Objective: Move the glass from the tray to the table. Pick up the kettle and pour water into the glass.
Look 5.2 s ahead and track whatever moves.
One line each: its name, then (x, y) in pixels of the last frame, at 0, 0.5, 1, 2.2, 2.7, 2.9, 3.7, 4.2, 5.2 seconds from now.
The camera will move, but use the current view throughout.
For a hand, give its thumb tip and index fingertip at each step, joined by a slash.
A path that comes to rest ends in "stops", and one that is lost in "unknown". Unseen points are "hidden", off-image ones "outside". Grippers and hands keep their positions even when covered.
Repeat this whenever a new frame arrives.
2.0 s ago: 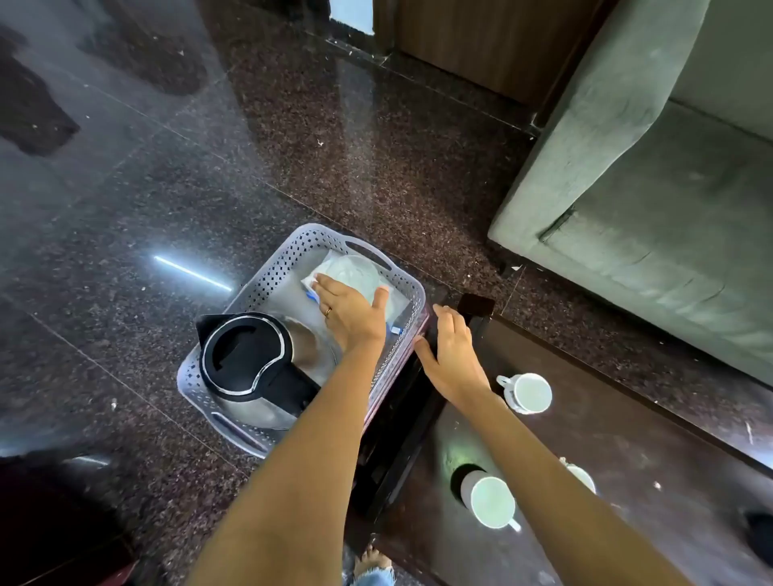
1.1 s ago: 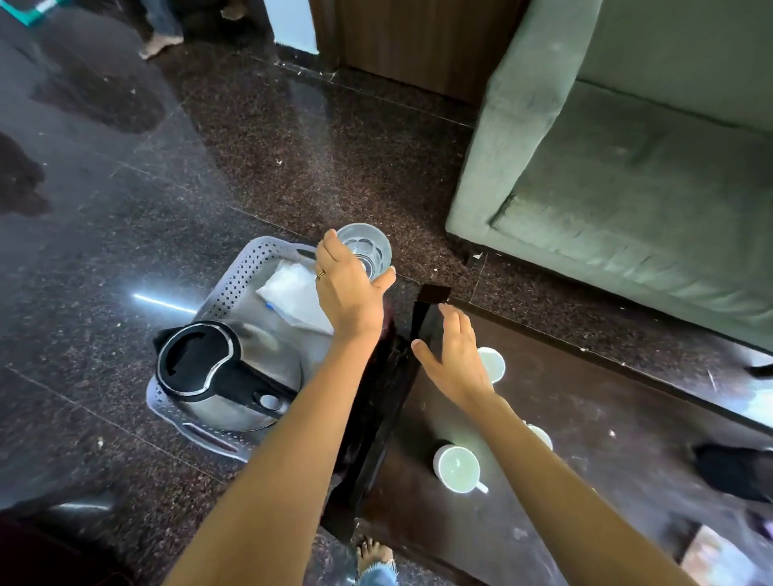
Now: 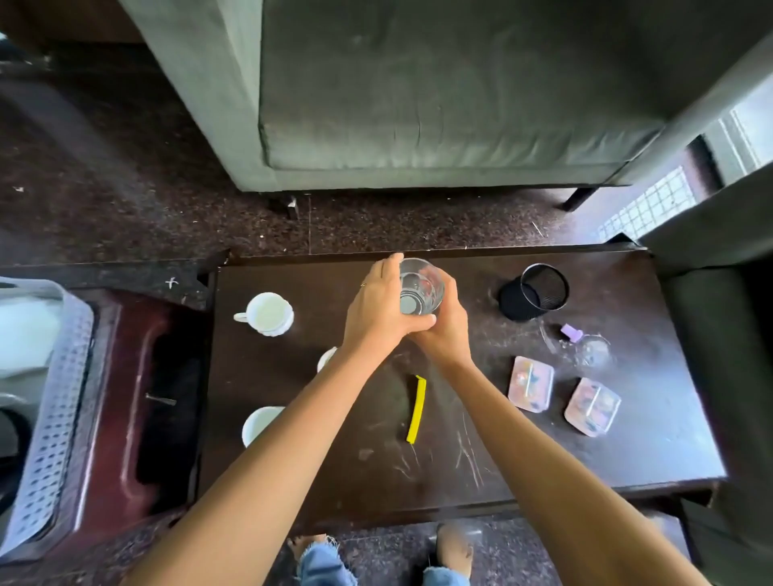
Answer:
clear drinking glass: (417, 288) (435, 305) (435, 310) stops
steel kettle with black handle: (10, 457) (10, 457) (10, 457) (10, 457) outside outside (183, 279) (426, 314) (527, 360)
left hand: (434, 319)/(400, 253) (413, 307)/(402, 281) (400, 320)/(391, 300) outside outside outside (5, 419)/outside (320, 353)/(318, 333) (476, 372)/(471, 367)
right hand: (393, 317)/(423, 271) (415, 331)/(446, 293) (414, 336)/(448, 296) outside outside outside (132, 267)/(140, 349) (495, 295)/(477, 366) (623, 305)/(596, 380)

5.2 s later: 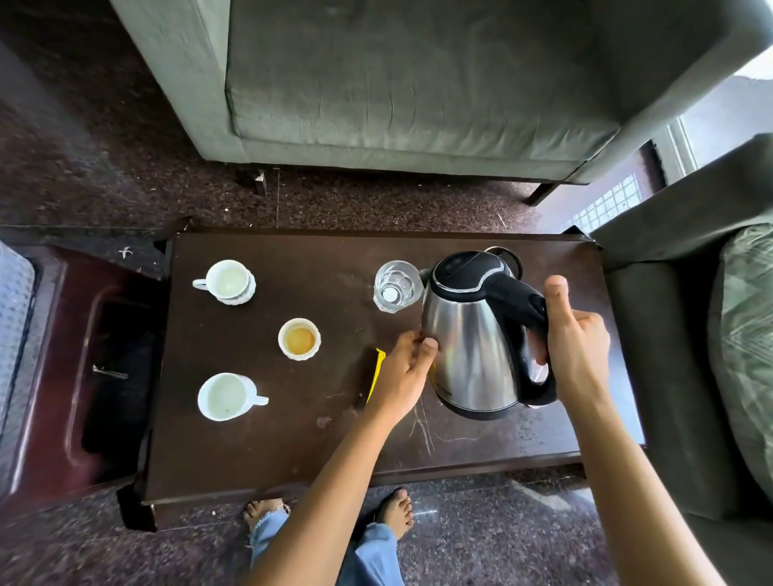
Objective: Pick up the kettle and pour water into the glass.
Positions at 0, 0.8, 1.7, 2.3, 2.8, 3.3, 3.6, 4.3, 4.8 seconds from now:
left hand: (431, 340)/(427, 338) (425, 336)/(431, 354) (422, 331)/(433, 338) (432, 331)/(450, 338) stops
right hand: (560, 276)/(534, 345) (490, 234)/(493, 301) (457, 212)/(477, 279) (462, 205)/(488, 275) (466, 205)/(492, 273) (464, 202)/(491, 270) (464, 204)/(489, 270) stops

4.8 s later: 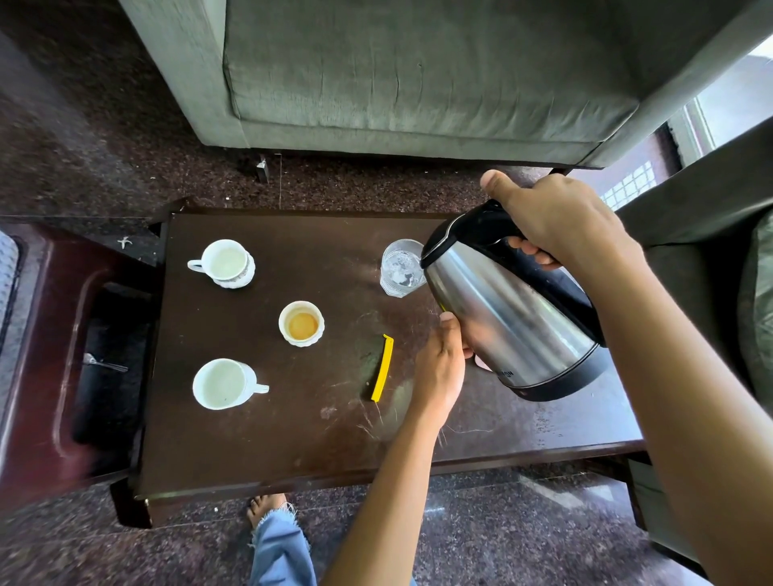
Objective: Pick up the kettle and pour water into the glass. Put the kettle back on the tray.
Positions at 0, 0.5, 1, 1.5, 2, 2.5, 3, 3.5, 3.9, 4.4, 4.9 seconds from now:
steel kettle with black handle: (510, 304) (514, 305) (500, 318) (414, 261) outside outside outside outside outside stops
left hand: (449, 311)/(467, 321) (448, 311)/(461, 322) (444, 319)/(447, 330) (262, 283)/(287, 279) outside outside outside outside outside outside/(10, 359) (45, 337)/(73, 330)
right hand: (485, 165)/(512, 241) (506, 168)/(524, 244) (583, 227)/(546, 299) (596, 211)/(507, 279) (195, 65)/(116, 179) outside outside outside outside (105, 272)/(122, 252) (201, 286)/(225, 233)

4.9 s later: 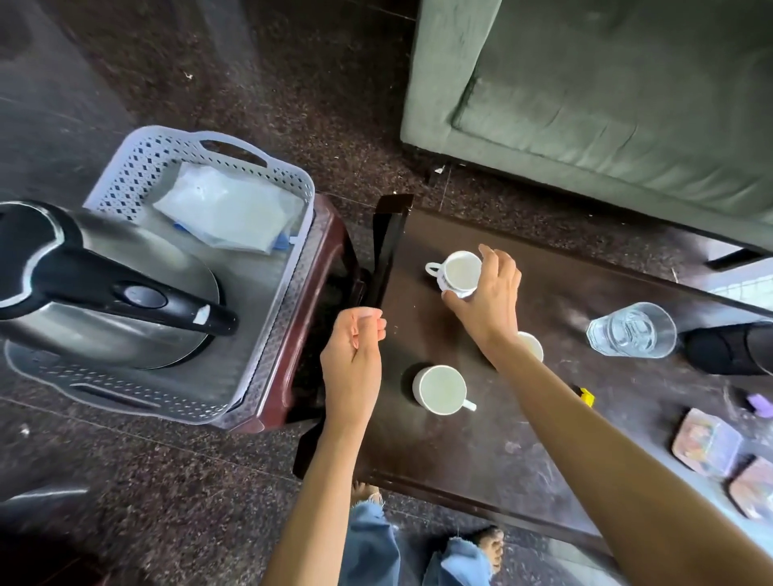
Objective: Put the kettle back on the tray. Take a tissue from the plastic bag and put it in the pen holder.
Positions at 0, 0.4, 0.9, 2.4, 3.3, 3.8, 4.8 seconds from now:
clear plastic bag with blue zip: (230, 209) (230, 209) (228, 205) (626, 327) (693, 387) (708, 395) (655, 452)
left hand: (367, 314)/(381, 312) (264, 229)/(238, 238) (265, 225)/(228, 250) (615, 373)/(588, 365) (717, 409)/(644, 347) (662, 394)/(666, 381) (716, 532)/(709, 520)
right hand: (447, 292)/(483, 249) (424, 283)/(458, 239) (381, 272)/(408, 228) (665, 332)/(634, 333) (693, 371)/(694, 341) (707, 429)/(687, 422) unknown

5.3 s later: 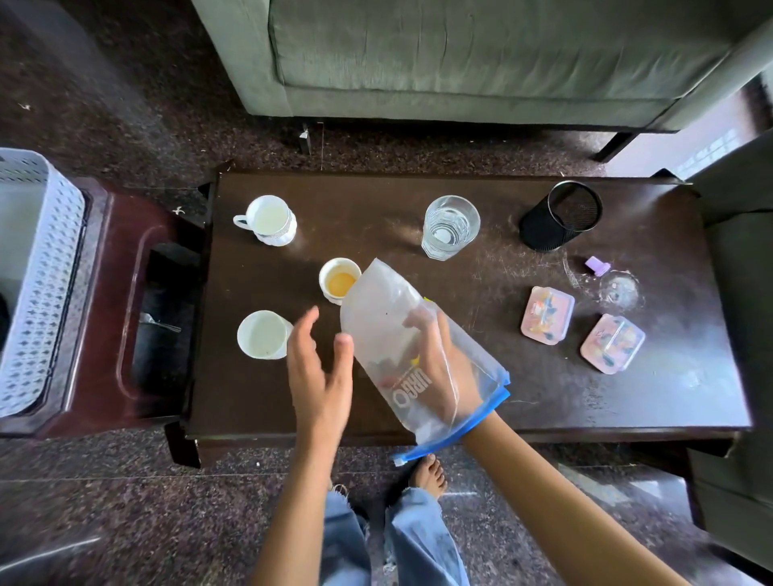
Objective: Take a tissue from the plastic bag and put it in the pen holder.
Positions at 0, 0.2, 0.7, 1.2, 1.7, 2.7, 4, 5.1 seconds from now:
clear plastic bag with blue zip: (416, 365) (419, 380) (413, 379) (426, 375) (433, 350) (412, 375) stops
white paper tissues: hidden (374, 343) (375, 372) (393, 372) (444, 344) (423, 280) (472, 284) (471, 292)
left hand: (341, 331)/(320, 307) (363, 323)/(357, 299) (360, 343)/(368, 344) (349, 334)/(368, 340) (367, 336)/(367, 332) (449, 296)/(454, 289) (457, 279)/(494, 284) (443, 260)/(456, 275)

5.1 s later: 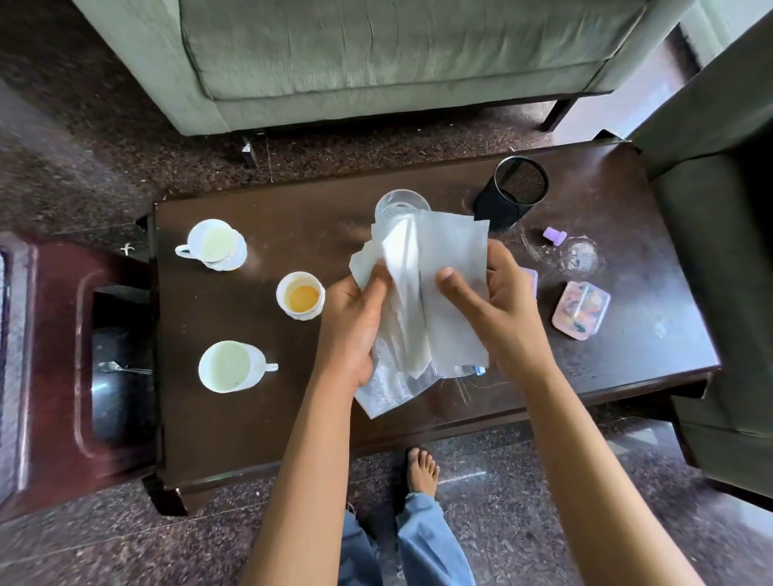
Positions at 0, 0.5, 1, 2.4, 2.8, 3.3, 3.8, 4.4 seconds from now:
white paper tissues: (425, 288) (442, 281) (451, 264) (483, 240) (487, 238) (486, 233) (486, 231) (493, 229)
left hand: (392, 260)/(408, 273) (401, 242)/(408, 254) (421, 239)/(428, 252) (454, 201)/(461, 238) (424, 195)/(433, 227) (450, 203)/(452, 217) (464, 210)/(476, 223) (480, 212)/(480, 225)
right hand: (436, 276)/(452, 252) (480, 260)/(479, 245) (473, 255)/(505, 192) (473, 241)/(491, 216) (526, 223)/(522, 222) (514, 234)/(544, 162) (462, 247)/(481, 227) (497, 219)/(484, 231)

